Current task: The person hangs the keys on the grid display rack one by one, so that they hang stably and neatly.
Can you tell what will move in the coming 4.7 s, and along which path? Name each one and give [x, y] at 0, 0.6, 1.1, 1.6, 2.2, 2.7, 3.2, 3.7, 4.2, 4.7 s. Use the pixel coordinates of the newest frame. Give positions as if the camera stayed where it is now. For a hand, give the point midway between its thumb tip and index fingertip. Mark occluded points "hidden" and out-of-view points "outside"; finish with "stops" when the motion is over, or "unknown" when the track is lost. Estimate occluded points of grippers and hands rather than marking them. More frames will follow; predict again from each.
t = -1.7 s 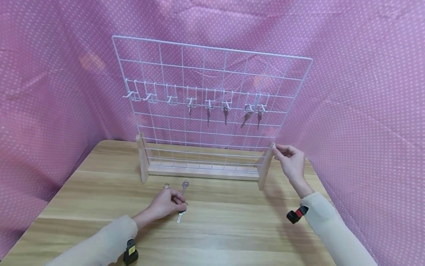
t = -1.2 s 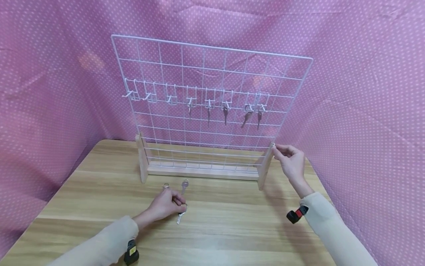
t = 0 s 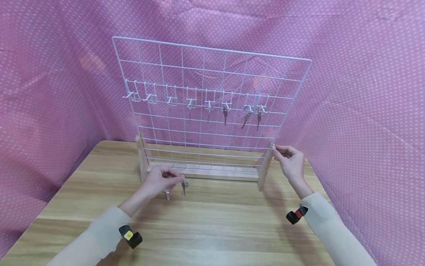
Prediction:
silver key with ring: [183, 185] [178, 141] [169, 117] [165, 113] [169, 113] stops
left hand: [180, 178] [174, 134] [164, 108] [160, 105] [166, 141] [167, 175] [163, 185] [164, 187] [163, 188] [166, 182]

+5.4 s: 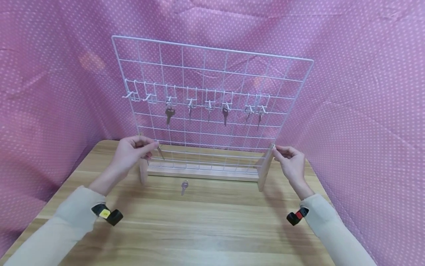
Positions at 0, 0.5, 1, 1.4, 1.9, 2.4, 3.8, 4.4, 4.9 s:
silver key with ring: [160, 151] [150, 120] [144, 109] [145, 109] stops
left hand: [155, 144] [145, 116] [139, 102] [140, 103] [158, 133] [172, 168] [183, 183] [183, 183] [181, 176]

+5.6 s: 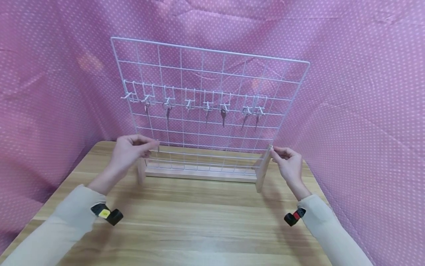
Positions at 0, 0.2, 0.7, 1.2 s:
silver key with ring: [159, 149] [152, 143] [125, 115] [120, 107]
left hand: [155, 143] [146, 133] [119, 103] [115, 99]

